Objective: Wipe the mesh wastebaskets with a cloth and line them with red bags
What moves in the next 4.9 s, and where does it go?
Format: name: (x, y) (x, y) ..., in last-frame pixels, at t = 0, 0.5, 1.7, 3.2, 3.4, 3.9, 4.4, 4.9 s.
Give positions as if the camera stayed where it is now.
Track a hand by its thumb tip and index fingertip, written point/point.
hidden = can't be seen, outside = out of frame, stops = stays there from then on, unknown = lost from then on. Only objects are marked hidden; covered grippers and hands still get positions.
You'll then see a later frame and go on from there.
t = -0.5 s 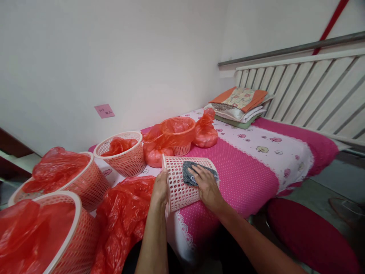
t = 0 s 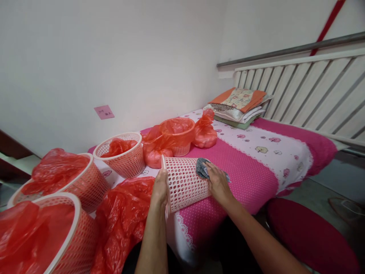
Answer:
gray cleaning cloth: (209, 170) (212, 170) (183, 192) (182, 189) (182, 189) (182, 189) (182, 188) (188, 179)
right hand: (210, 176)/(202, 163) (216, 177)/(209, 164) (188, 202)/(174, 191) (184, 197)/(172, 182) (185, 193)/(173, 182) (184, 196)/(174, 182) (187, 195)/(177, 180) (197, 190)/(187, 172)

